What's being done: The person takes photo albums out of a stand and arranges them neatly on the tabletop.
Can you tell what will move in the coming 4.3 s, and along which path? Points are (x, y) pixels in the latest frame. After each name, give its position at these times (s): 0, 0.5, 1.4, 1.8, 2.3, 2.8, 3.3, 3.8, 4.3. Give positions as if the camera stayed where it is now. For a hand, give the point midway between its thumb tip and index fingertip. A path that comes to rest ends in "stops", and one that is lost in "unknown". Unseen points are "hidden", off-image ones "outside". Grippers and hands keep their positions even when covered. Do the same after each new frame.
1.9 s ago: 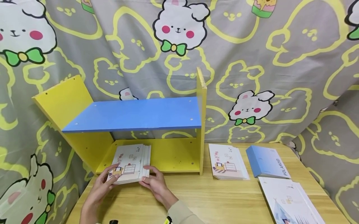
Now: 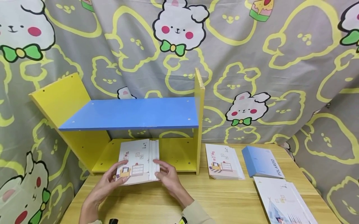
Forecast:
stack of white photo albums with a room illustration: (138, 162) (142, 161) (151, 158) (154, 159) (159, 161) (164, 162) (169, 165) (173, 167) (175, 170)
left hand: (126, 171) (129, 170) (138, 169) (141, 170) (146, 171) (150, 172) (155, 173) (159, 176) (162, 179)
right hand: (154, 169) (158, 169) (167, 167) (170, 169) (176, 170) (180, 172) (186, 175) (190, 178) (193, 180)

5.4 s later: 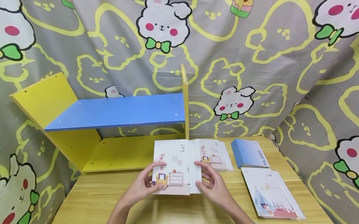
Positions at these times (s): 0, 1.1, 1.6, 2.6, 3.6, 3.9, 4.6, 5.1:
stack of white photo albums with a room illustration: (177, 167) (193, 170) (199, 173) (208, 176) (217, 182) (219, 185) (220, 189) (222, 191)
left hand: (164, 177) (179, 181) (186, 183) (196, 186) (206, 192) (207, 195) (209, 200) (211, 200)
right hand: (196, 174) (212, 178) (218, 181) (229, 183) (236, 186) (237, 189) (240, 194) (242, 195)

